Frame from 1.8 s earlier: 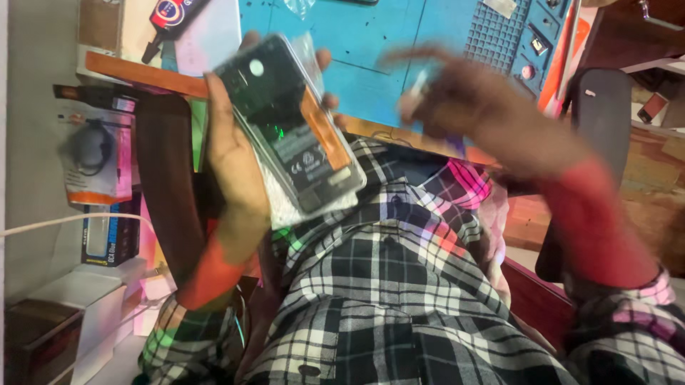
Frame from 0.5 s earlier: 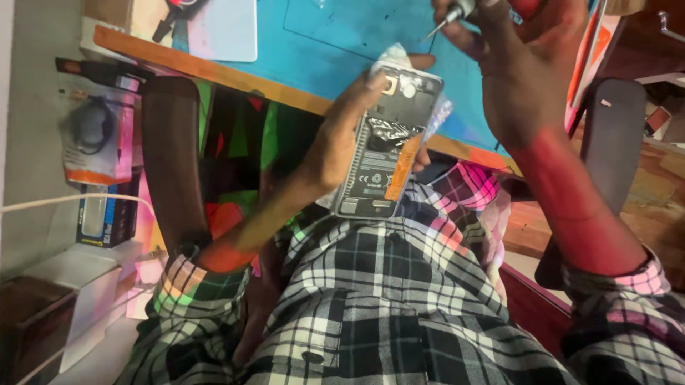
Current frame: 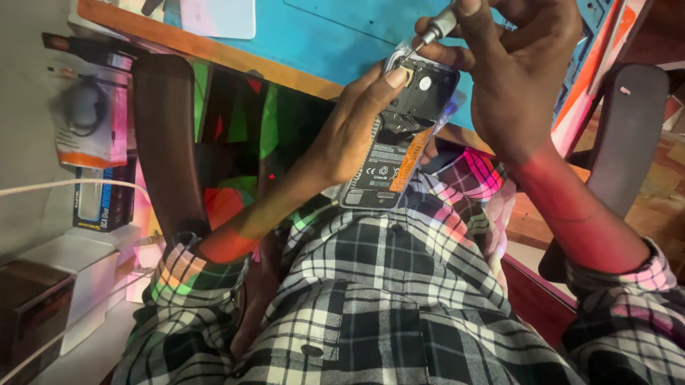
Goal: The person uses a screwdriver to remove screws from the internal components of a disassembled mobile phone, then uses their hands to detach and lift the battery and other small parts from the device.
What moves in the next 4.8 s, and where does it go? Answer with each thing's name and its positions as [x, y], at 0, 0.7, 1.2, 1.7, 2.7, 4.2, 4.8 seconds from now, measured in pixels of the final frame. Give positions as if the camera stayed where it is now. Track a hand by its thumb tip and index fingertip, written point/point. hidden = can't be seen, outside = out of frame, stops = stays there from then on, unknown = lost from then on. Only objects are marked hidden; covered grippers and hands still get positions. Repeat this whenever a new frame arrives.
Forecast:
opened smartphone on bubble wrap: [399, 134] [398, 134] [397, 133] [397, 134] [385, 138] stops
gray precision screwdriver: [448, 19] [444, 20] [445, 23] [447, 22] [426, 62] [413, 39] [426, 24]
left hand: [394, 72]/[430, 85] [393, 71]/[430, 82] [393, 70]/[430, 62] [392, 68]/[433, 91] [370, 81]/[406, 73] [425, 128]/[421, 69] [425, 122]/[418, 77]
right hand: outside outside [467, 7]/outside [468, 7]/outside [419, 88]/[402, 61] [424, 60]/[395, 16] [407, 39]/outside

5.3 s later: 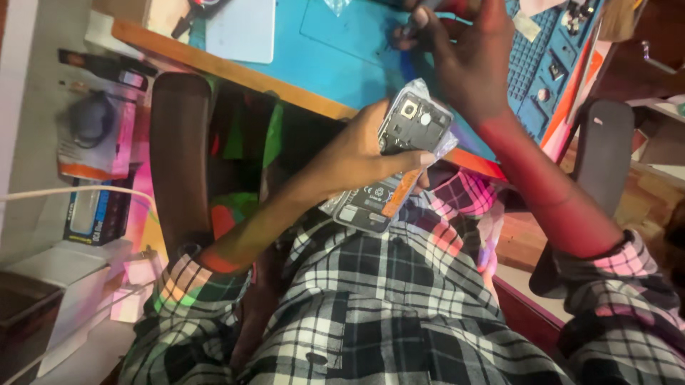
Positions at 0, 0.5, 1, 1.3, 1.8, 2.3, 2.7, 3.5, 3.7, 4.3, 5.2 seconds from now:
gray precision screwdriver: [422, 15] [460, 20] [491, 83] [492, 83] [498, 83] [502, 81] [502, 81] [487, 107] [495, 98] [513, 118] [501, 116]
left hand: [427, 161]/[431, 128] [421, 156]/[420, 112] [419, 134]/[426, 96] [419, 131]/[425, 94] [421, 130]/[426, 96] [419, 126]/[430, 97] [413, 111]/[429, 105] [416, 110]/[424, 102] [416, 109]/[426, 100] [431, 136]/[424, 120] [432, 141]/[431, 113]
right hand: [419, 5]/outside [474, 11]/outside [482, 88]/[550, 34] [480, 82]/[547, 31] [482, 83]/[546, 38] [480, 85]/[553, 34] [480, 85]/[555, 47] [482, 108]/[531, 69] [484, 103]/[536, 62] [493, 127]/[595, 93] [483, 126]/[566, 88]

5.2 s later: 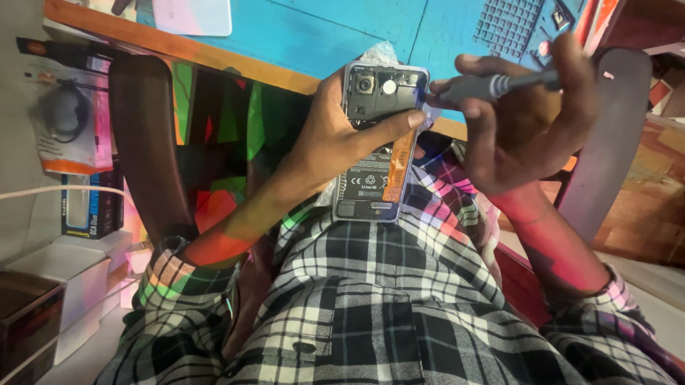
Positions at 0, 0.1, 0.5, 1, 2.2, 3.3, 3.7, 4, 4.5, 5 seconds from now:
gray precision screwdriver: [492, 87] [480, 99] [449, 94] [460, 82] hidden [454, 34] [447, 53] [444, 54] [443, 51] [441, 49]
left hand: [417, 118]/[416, 87] [413, 121]/[411, 93] [410, 114]/[410, 54] [401, 126]/[401, 24] [391, 129]/[412, 44] [401, 141]/[404, 54] [389, 140]/[398, 65] [388, 139]/[399, 64] [370, 140]/[398, 48] [356, 119]/[401, 43]
right hand: [474, 99]/[567, 50] [464, 103]/[534, 71] [447, 93]/[449, 84] [470, 78]/[512, 50] outside [429, 68]/outside [419, 78]/outside [413, 82]/outside [418, 79]/outside [415, 74]/outside

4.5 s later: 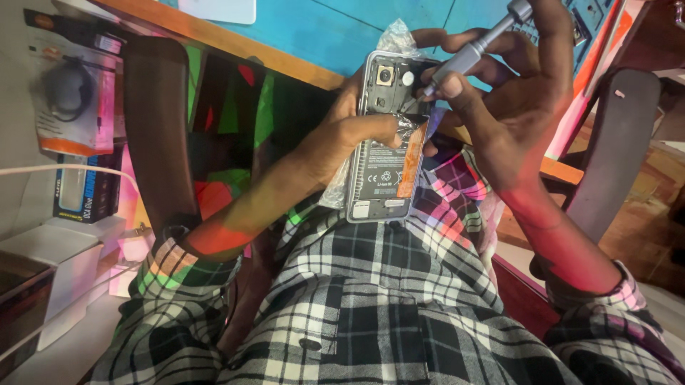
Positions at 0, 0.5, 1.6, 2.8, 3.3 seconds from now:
gray precision screwdriver: [471, 53] [470, 51] [472, 51] [449, 103] [441, 106]
left hand: [393, 136]/[427, 48] [383, 114]/[430, 44] [394, 87]/[420, 33] [339, 30]/[423, 30] [345, 35]/[417, 34]
right hand: [444, 79]/outside [442, 74]/outside [441, 70]/outside [448, 103]/[487, 91] [426, 107]/[452, 98]

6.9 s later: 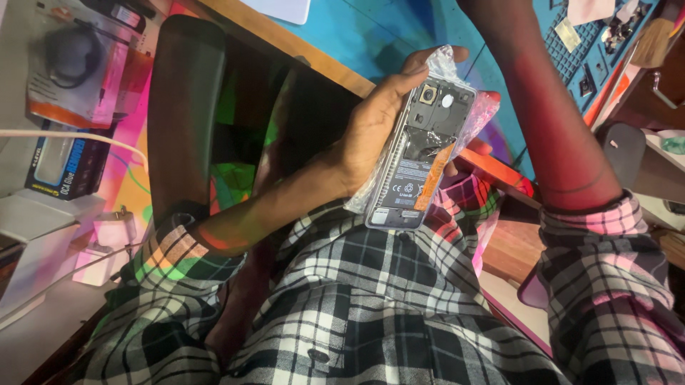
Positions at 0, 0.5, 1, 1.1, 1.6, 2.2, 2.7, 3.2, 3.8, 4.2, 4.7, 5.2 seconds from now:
gray precision screwdriver: hidden hidden [465, 6] [478, 20] [497, 50] [490, 53] [496, 56] [498, 57] [495, 59] [495, 86] [452, 102] [454, 93]
left hand: [415, 72]/[461, 55] [416, 72]/[462, 56] [406, 62]/[464, 55] [404, 53]/[461, 65] [404, 62]/[457, 76] [407, 77]/[440, 76] [416, 101]/[448, 57] [417, 107]/[450, 56] [407, 83]/[447, 58] [407, 70]/[453, 60] [403, 60]/[454, 65] [398, 66]/[443, 78]

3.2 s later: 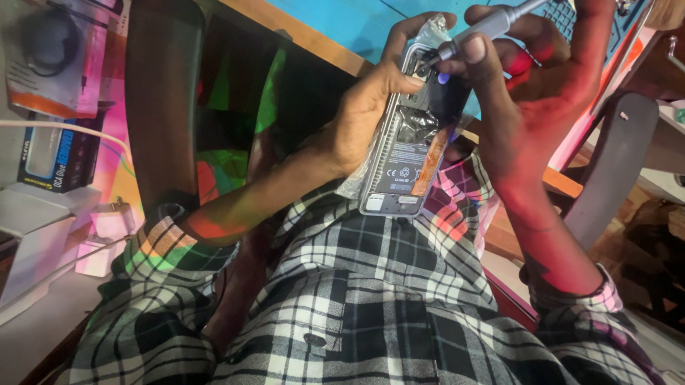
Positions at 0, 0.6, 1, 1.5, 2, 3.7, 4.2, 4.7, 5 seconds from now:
opened smartphone on bubble wrap: [413, 133] [414, 133] [411, 133] [404, 134] [403, 134] [406, 131] [415, 123] [471, 40] [490, 55]
gray precision screwdriver: [493, 25] [490, 27] [490, 55] [443, 75] [445, 63] hidden hidden hidden hidden
left hand: [407, 82]/[442, 25] [395, 56]/[439, 27] [395, 41]/[444, 29] [391, 29]/[446, 33] [386, 38]/[434, 49] [400, 24]/[459, 40] [397, 15]/[460, 24] outside outside
right hand: [474, 46]/outside [468, 47]/outside [454, 82]/[542, 34] [453, 84]/[473, 56] [452, 68]/[478, 26] unknown

